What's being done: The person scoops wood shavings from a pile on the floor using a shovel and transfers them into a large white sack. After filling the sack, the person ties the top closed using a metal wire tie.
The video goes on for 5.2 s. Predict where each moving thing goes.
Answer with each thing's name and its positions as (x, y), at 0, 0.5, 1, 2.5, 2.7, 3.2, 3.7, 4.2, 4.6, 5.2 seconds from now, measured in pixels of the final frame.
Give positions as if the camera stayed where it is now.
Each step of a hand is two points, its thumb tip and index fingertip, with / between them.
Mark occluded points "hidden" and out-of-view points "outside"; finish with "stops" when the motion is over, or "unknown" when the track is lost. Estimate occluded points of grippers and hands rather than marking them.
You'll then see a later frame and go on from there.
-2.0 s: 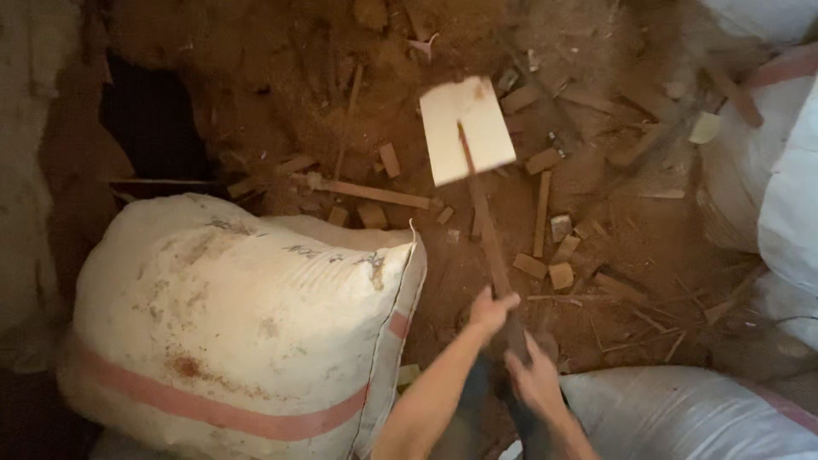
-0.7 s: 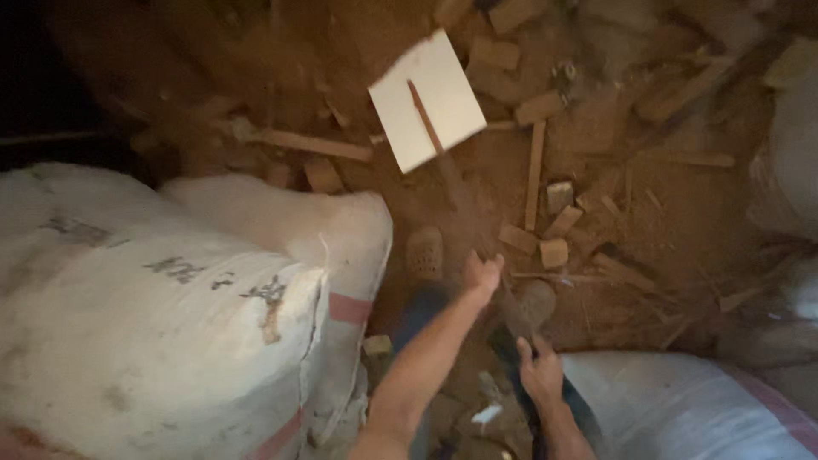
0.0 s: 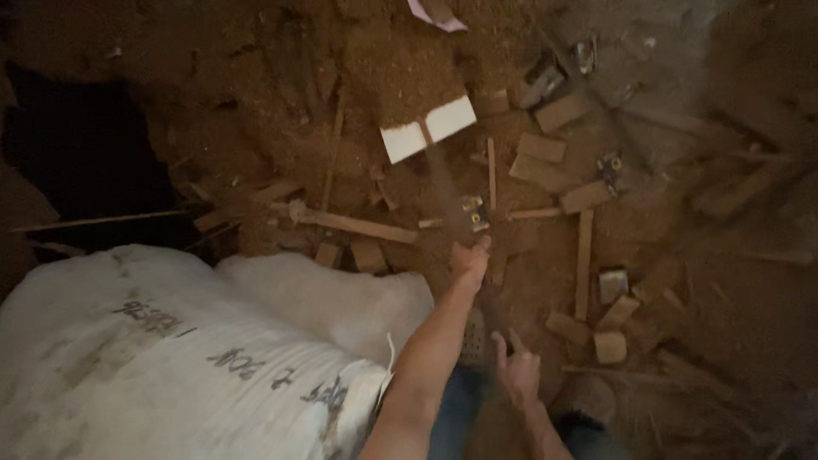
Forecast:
shovel with white blade and wooden handle: (438, 166) (423, 161) (433, 209) hidden hidden hidden hidden hidden hidden hidden
left hand: (485, 236)/(475, 236) (467, 229)/(457, 230) (522, 317)/(494, 319) outside outside outside outside outside outside outside
right hand: (497, 332)/(512, 325) (496, 340)/(507, 330) (585, 440)/(585, 436) unknown

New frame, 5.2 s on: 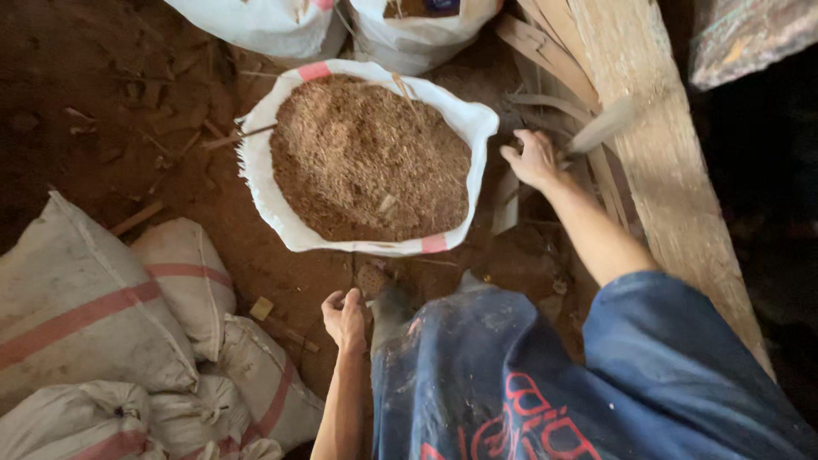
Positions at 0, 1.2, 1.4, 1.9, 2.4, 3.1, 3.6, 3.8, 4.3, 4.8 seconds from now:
shovel with white blade and wooden handle: (562, 156) (528, 184) stops
open white sack of wood shavings: (368, 160) (377, 156) (381, 164) (382, 177) (382, 177) (388, 184) (388, 188) (391, 195) (381, 177) (365, 177)
thin flat wooden stick: hidden hidden hidden (281, 226) (281, 226) (281, 226) (313, 186) (349, 171) (398, 162) (398, 162)
left hand: (353, 290)/(338, 293) (259, 199)/(260, 197) (285, 213)/(292, 208) (284, 215)/(286, 222) (270, 212)/(273, 210) (268, 229)/(272, 229) (257, 237)/(250, 230) (275, 208)/(264, 201) (252, 190)/(251, 189) (355, 262)/(350, 253)
right hand: (509, 155)/(520, 136) (490, 108)/(489, 107) (479, 147)/(469, 147) (484, 167)/(476, 172) (490, 147)/(486, 150) (352, 225)/(353, 194) (350, 219)/(350, 212) (357, 224)/(368, 201) (349, 251)/(360, 239) (397, 264)/(400, 257)

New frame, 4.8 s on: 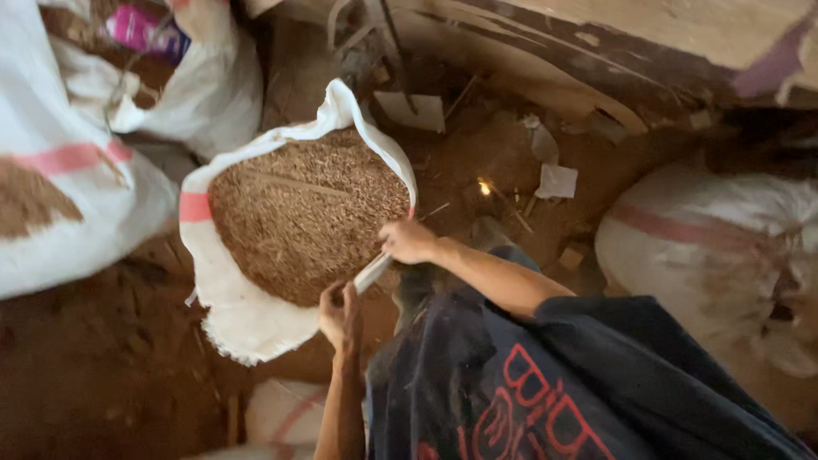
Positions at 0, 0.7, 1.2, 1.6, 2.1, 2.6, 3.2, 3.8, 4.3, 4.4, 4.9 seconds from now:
open white sack of wood shavings: (304, 224) (300, 220) (300, 220) (300, 220) (300, 220) (300, 220) (300, 220) (316, 193) (336, 183) (328, 176) (342, 177)
long dark wire tie: hidden hidden hidden hidden (434, 223) (402, 306) (323, 300) (292, 302) (319, 254) (326, 246) (340, 262)
left hand: (352, 284)/(344, 283) (452, 242)/(447, 242) (460, 222)/(457, 223) (448, 221)/(446, 224) (438, 231)/(447, 229) (339, 404)/(346, 387) (258, 408)/(261, 398) (284, 337)/(284, 326) (273, 333)/(278, 332) (276, 332)/(283, 332) (265, 343)/(299, 331)
right hand: (385, 248)/(383, 240) (531, 202)/(531, 201) (443, 171)/(443, 169) (428, 154)/(429, 150) (469, 241)/(461, 235) (445, 205)/(443, 201) (378, 179)/(380, 167) (229, 349)/(230, 343) (242, 362)/(182, 336) (279, 368)/(216, 343) (281, 312)/(297, 307)

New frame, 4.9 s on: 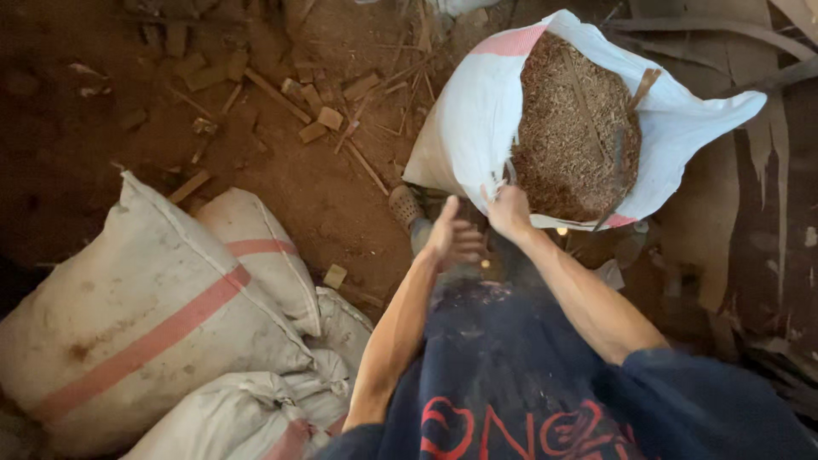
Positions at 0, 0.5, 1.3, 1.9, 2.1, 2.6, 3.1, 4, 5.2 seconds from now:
long dark wire tie: (601, 211) (601, 193) (474, 188) (495, 195) (569, 203) (573, 200) (508, 182) (501, 188) (503, 181)
left hand: (456, 197)/(471, 214) (491, 185)/(491, 190) (486, 202)/(480, 202) (490, 200)/(488, 209) (487, 196)/(498, 202) (492, 195)/(500, 199) (496, 193)/(480, 182) (500, 188)/(494, 183) (460, 168)/(460, 171)
right hand: (482, 187)/(488, 195) (513, 199)/(513, 181) (474, 184)/(469, 185) (503, 189)/(497, 187) (511, 207)/(503, 199) (501, 210)/(499, 201) (527, 171)/(525, 172) (509, 185)/(504, 182) (516, 182)/(530, 190)

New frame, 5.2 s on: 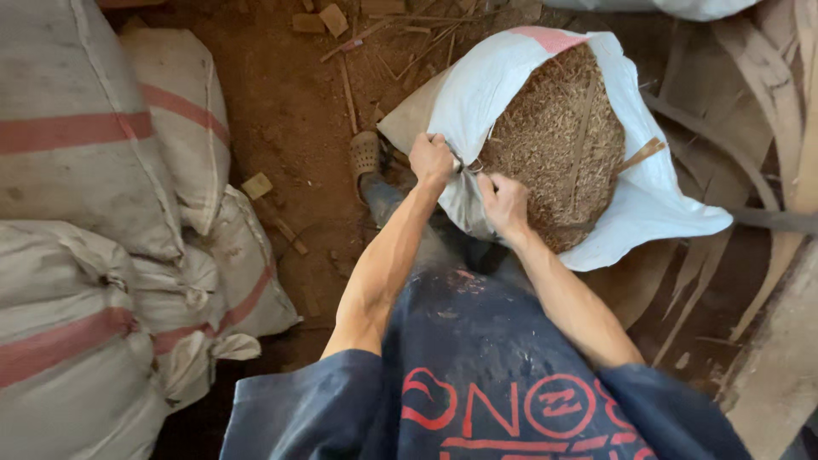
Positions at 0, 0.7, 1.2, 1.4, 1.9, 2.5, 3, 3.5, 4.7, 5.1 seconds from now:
open white sack of wood shavings: (543, 147) (549, 154) (552, 153) (554, 149) (562, 147) (566, 150) (562, 148) (553, 145) stops
long dark wire tie: (468, 171) (479, 182) (477, 184) (479, 185) (498, 171) (476, 170) (481, 174) (482, 175) (471, 175) (471, 180)
left hand: (434, 136)/(432, 141) (480, 176)/(482, 191) (474, 167)/(473, 169) (478, 167)/(479, 171) (468, 161)/(449, 167) (478, 170)/(474, 165) (472, 171)/(488, 167) (473, 173)/(473, 166) (471, 182)/(470, 166) (468, 186)/(467, 173)
right hand: (480, 177)/(488, 193) (504, 146)/(500, 173) (487, 168)/(489, 194) (495, 173)/(497, 200) (486, 166)/(511, 155) (474, 180)/(479, 162) (477, 179)/(481, 176) (486, 168)/(480, 175) (475, 183)/(467, 179) (475, 183)/(467, 178)

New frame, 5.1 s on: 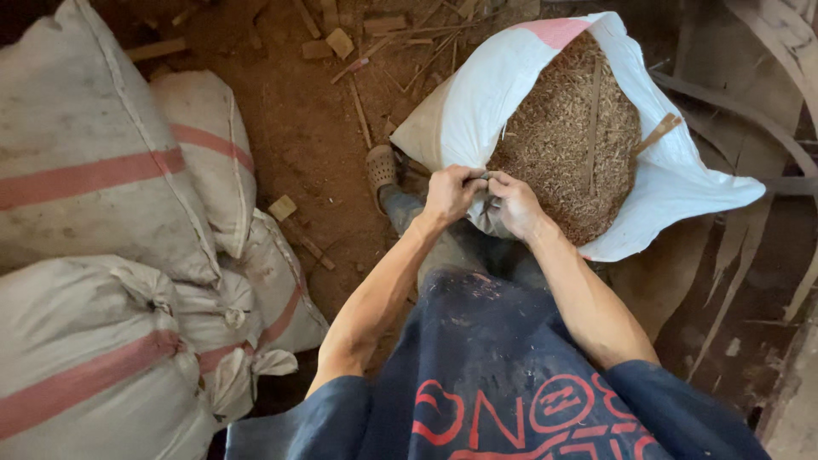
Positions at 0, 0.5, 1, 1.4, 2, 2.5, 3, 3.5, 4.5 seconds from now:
long dark wire tie: (486, 176) (496, 190) (497, 186) (500, 188) (509, 190) (501, 196) (548, 183) (534, 247) (509, 245)
left hand: (483, 182)/(480, 170) (452, 146)/(450, 144) (486, 167)/(492, 192) (494, 166)/(496, 165) (496, 171)/(501, 172) (484, 170)/(483, 170) (474, 176)/(471, 184) (497, 202)/(520, 184) (497, 212)/(475, 211)
right hand: (490, 180)/(481, 175) (519, 210)/(519, 215) (529, 156)/(533, 175) (524, 178)/(524, 198) (542, 170)/(548, 185) (542, 179)/(546, 199) (648, 145)/(660, 135) (540, 244)/(533, 241) (509, 246)/(503, 242)

